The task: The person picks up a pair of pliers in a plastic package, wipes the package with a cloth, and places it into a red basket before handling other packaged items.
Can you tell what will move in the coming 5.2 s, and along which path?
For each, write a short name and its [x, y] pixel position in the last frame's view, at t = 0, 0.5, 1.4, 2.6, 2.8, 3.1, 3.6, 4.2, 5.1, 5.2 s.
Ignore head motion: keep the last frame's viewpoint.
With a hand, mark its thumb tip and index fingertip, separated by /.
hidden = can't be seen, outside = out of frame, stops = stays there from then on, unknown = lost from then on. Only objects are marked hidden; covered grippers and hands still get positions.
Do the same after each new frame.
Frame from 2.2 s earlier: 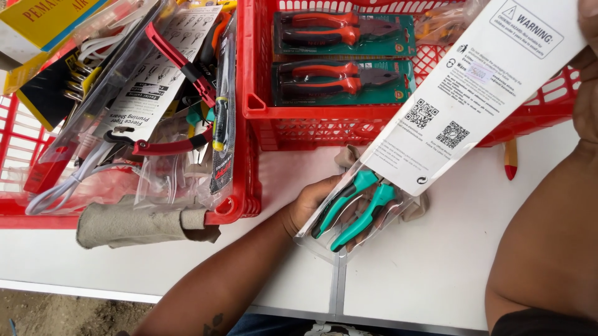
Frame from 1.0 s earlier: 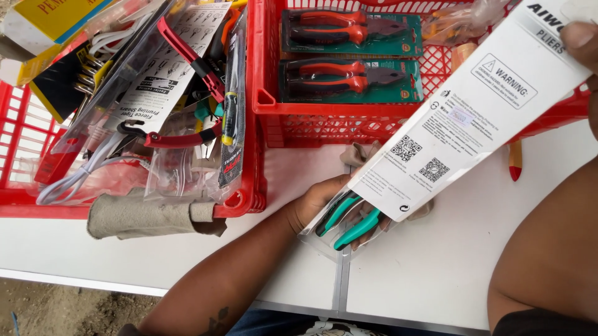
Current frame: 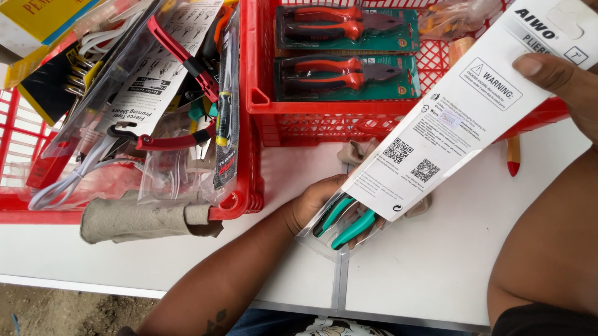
AIWO pliers package with white backing card: [441, 126] [427, 129] [418, 130] [401, 144] [396, 148] [392, 151] [389, 154] [387, 151] [407, 168] [405, 169]
left hand: [358, 177]/[393, 206] [353, 176]/[385, 204] [296, 192]/[316, 205] [320, 165]/[342, 175] [322, 164]/[343, 174] [354, 153]/[383, 165] [354, 155]/[385, 166] [357, 160]/[385, 174] [366, 175]/[387, 184] [367, 169]/[390, 184]
right hand: [509, 66]/[494, 38] [481, 74]/[502, 16] [483, 74]/[461, 50] [453, 120]/[447, 43] [446, 124]/[441, 44] [441, 144]/[428, 50] [435, 146]/[422, 45] [431, 144]/[416, 48] [449, 151]/[441, 106] [447, 153]/[437, 109]

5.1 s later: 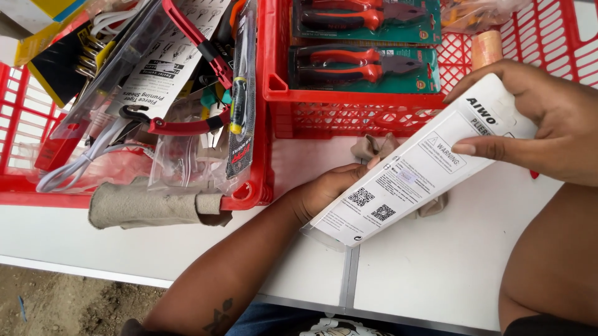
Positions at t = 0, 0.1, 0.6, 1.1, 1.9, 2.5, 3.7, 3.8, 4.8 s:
AIWO pliers package with white backing card: [416, 165] [414, 166] [405, 165] [402, 166] [411, 165] [403, 159] [403, 153] stops
left hand: [373, 171]/[394, 181] [375, 165]/[397, 181] [368, 159]/[392, 172] [370, 156]/[393, 172] [372, 158]/[388, 178] [368, 152]/[391, 172] [365, 147]/[393, 162] [366, 147]/[401, 162] [365, 149]/[391, 170]
right hand: [462, 148]/[455, 100] [459, 149]/[450, 104] [447, 144]/[447, 104] [440, 156]/[448, 101] [510, 107]/[494, 91] [491, 100]/[492, 86] [472, 83]/[486, 75] [475, 81]/[489, 76] [486, 80]/[475, 57]

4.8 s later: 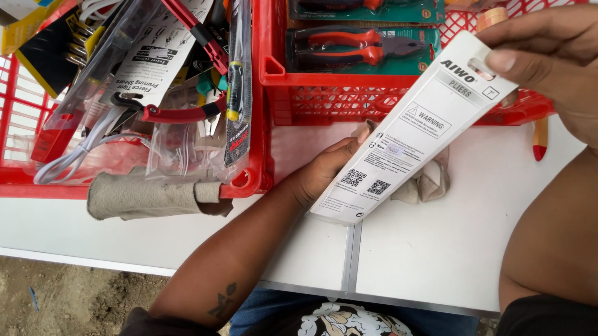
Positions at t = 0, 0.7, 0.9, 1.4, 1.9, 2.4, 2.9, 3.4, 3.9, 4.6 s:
AIWO pliers package with white backing card: [408, 136] [406, 132] [405, 127] [406, 127] [399, 133] [398, 129] [398, 131] [405, 125] [408, 132] [410, 136]
small black hang-hole cutout: hidden hidden [477, 33] [431, 158] [393, 260] stops
left hand: [366, 133]/[393, 154] [364, 131]/[391, 147] [361, 127]/[395, 146] [362, 126]/[398, 146] [356, 132]/[390, 142] [356, 130]/[393, 145] [356, 132]/[391, 145] [359, 126]/[396, 144] [363, 135]/[385, 153] [364, 135]/[389, 148]
right hand: [493, 57]/[482, 34] [498, 39]/[491, 18] [486, 26]/[498, 19] [557, 3]/[534, 12] [501, 58]/[504, 24] [440, 98]/[467, 45] [446, 86]/[477, 47] [482, 54]/[488, 26] unknown

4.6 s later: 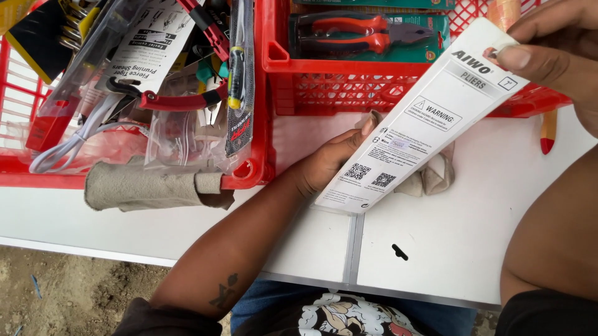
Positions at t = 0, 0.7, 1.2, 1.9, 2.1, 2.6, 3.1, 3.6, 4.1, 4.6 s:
left hand: [370, 124]/[396, 138] [370, 125]/[399, 142] [372, 126]/[404, 144] [375, 128]/[403, 149] [373, 128]/[398, 156] [368, 123]/[395, 135] [368, 122]/[394, 138] [363, 127]/[377, 149] [366, 125]/[397, 141] [370, 129]/[392, 150]
right hand: [511, 53]/[516, 34] [518, 51]/[505, 21] [500, 34]/[503, 39] [497, 49]/[515, 45] [501, 52]/[519, 46] [515, 47]/[526, 14] [501, 38]/[507, 30] [503, 33]/[497, 21] [494, 50]/[511, 30] [513, 69]/[513, 54]

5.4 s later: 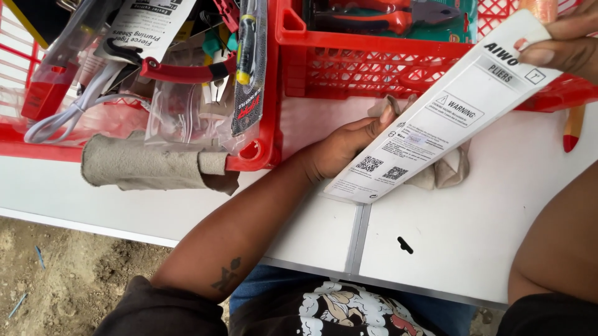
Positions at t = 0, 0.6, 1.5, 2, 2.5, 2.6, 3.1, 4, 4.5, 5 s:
AIWO pliers package with white backing card: [437, 119] [433, 131] [455, 108] [458, 104] [482, 92] [499, 104] [393, 106] [441, 153] [428, 144] [453, 151]
left hand: [387, 115]/[420, 134] [385, 115]/[406, 142] [441, 166]/[414, 131] [449, 163]/[428, 154] [437, 163]/[410, 126] [434, 165]/[414, 97] [419, 145]/[424, 117] [435, 188]/[443, 151] [429, 179]/[432, 142] [442, 187]/[443, 138]
right hand: [538, 76]/[536, 45] [536, 76]/[561, 41] [500, 54]/[525, 20] [511, 52]/[519, 36] [567, 29]/outside [588, 34]/outside [475, 90]/outside [477, 169]/[478, 159] [462, 159]/[464, 141] [473, 166]/[469, 160]

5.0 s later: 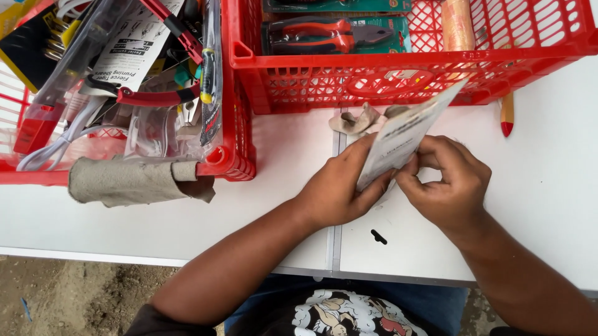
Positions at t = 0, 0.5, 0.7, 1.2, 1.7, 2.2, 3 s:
AIWO pliers package with white backing card: [397, 142] [356, 174] [351, 174] [357, 182] [352, 179] [352, 178] [358, 159]
left hand: [392, 174]/[386, 131] [344, 114]/[329, 70] [332, 110]/[316, 74] [323, 107]/[340, 98] [326, 101]/[341, 95] [330, 99]/[331, 117] [323, 101]/[323, 93]
right hand: [418, 154]/[413, 148] [386, 174]/[382, 168] [380, 172]/[375, 162] [381, 177]/[390, 183] [378, 172]/[387, 187] [378, 171]/[386, 186] [393, 153]/[396, 167]

